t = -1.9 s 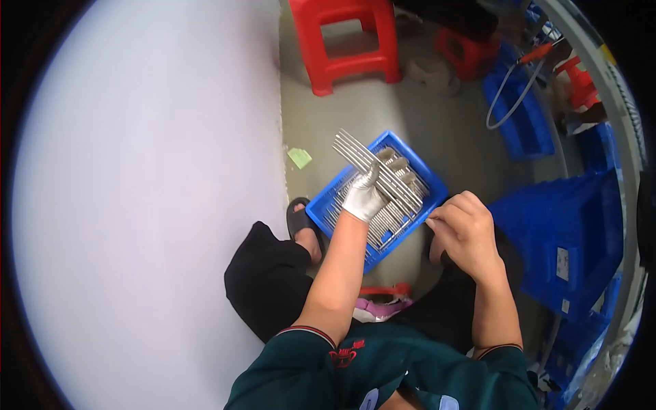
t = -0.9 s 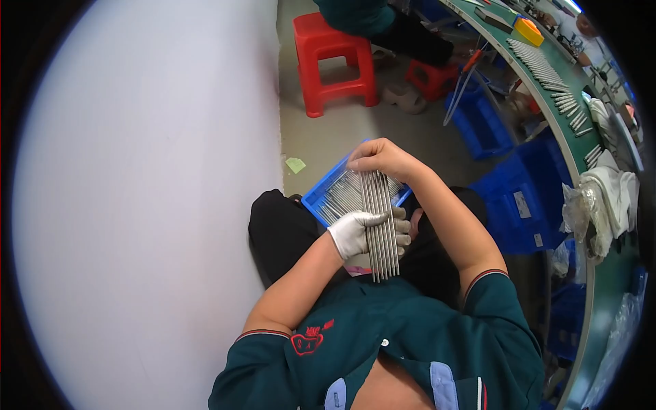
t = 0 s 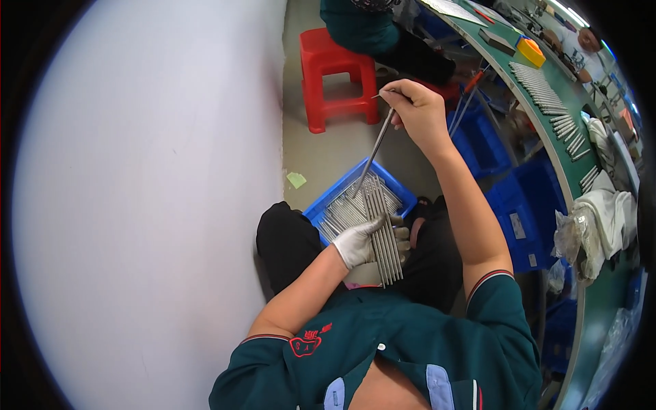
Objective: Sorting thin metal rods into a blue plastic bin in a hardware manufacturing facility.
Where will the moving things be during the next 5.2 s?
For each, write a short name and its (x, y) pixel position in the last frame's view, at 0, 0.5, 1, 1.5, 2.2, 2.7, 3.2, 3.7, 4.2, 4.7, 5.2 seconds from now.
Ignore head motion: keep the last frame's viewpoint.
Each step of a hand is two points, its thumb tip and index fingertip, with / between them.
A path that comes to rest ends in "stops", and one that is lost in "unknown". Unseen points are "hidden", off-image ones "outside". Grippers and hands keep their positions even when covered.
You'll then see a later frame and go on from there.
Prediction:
bunch of thin metal rods: (382, 231) (356, 193) (335, 173) (344, 171) (377, 177) (370, 187) (368, 188) (368, 180) stops
single thin metal rod: (374, 152) (355, 186) hidden hidden hidden hidden hidden hidden hidden hidden hidden
small metal pin: (377, 95) (389, 135) (397, 169) (381, 169) (374, 118) (348, 148) (349, 149) (359, 137) (356, 135) (366, 128) hidden
left hand: (383, 215)/(400, 221) (326, 167)/(366, 170) (328, 157)/(335, 148) (346, 159)/(356, 152) (383, 172)/(398, 176) (375, 177)/(391, 184) (373, 174)/(390, 186) (371, 171)/(388, 181) (371, 171)/(388, 179) stops
right hand: (383, 97)/(380, 97) (393, 179)/(392, 170) (408, 174)/(406, 169) (389, 173)/(384, 170) (379, 117)/(376, 118) (353, 146)/(352, 147) (353, 148)/(352, 148) (362, 137)/(360, 138) (361, 136)/(360, 135) (370, 129)/(367, 129) unknown

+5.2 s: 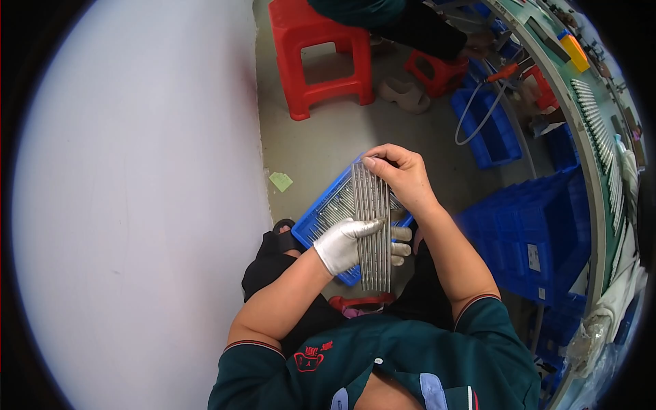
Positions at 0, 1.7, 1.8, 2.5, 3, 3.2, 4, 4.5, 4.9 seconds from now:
bunch of thin metal rods: (373, 225) (367, 223) (367, 223) (362, 215) (352, 207) stops
small metal pin: hidden (357, 153) (357, 153) (369, 143) (361, 162) (352, 169) (355, 164) (356, 164) (350, 170)
left hand: (379, 219)/(400, 215) (377, 220)/(392, 207) (377, 220)/(392, 207) (374, 214)/(384, 202) (367, 210)/(374, 193) (366, 208)/(369, 191) (367, 207)/(372, 188) (366, 207)/(373, 190) (367, 207)/(367, 188)

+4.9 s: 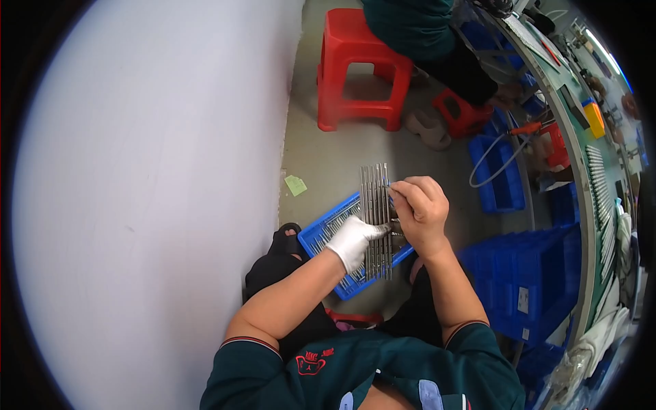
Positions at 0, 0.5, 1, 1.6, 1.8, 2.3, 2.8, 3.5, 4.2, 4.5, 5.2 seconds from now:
left hand: (389, 226)/(392, 209) (390, 225)/(396, 214) (388, 227)/(393, 218) (391, 229)/(393, 212) (390, 228)/(394, 215) (389, 227)/(392, 213) (391, 229)/(392, 213) (391, 227)/(396, 220) stops

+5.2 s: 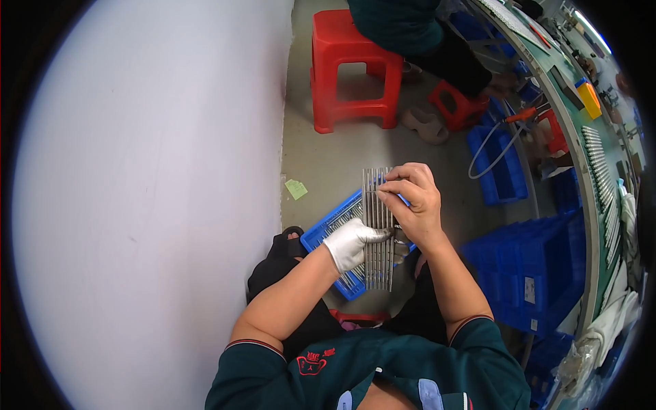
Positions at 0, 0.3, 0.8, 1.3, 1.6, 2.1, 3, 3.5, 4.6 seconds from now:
small metal pin: (374, 191) (370, 192) (369, 195) (371, 201) (367, 203) (370, 205) (373, 205) (370, 205) (375, 200)
left hand: (387, 228)/(396, 219) (386, 228)/(393, 221) (387, 231)/(395, 223) (385, 226)/(393, 214) (385, 230)/(392, 210) (382, 224)/(389, 207) stops
right hand: (385, 194)/(387, 188) (381, 196)/(383, 188) (383, 198)/(382, 191) (383, 203)/(384, 197) (380, 206)/(379, 200) (380, 208)/(381, 205) (383, 207)/(384, 202) (380, 208)/(383, 204) (385, 201)/(388, 198)

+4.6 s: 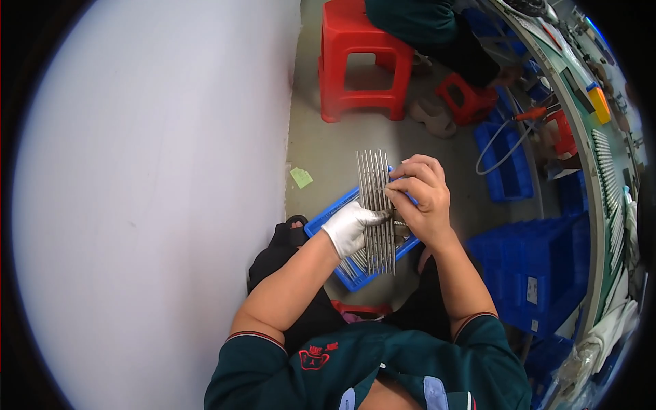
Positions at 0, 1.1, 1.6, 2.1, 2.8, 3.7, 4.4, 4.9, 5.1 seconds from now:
small metal pin: (383, 190) (385, 184) (377, 192) (379, 195) (370, 197) (379, 194) (380, 189) stops
right hand: (393, 191)/(396, 188) (395, 186)/(398, 182) (390, 193)/(390, 189) (391, 196)/(393, 191) (385, 198)/(384, 195) (392, 196)/(393, 194) (392, 191)/(393, 187) stops

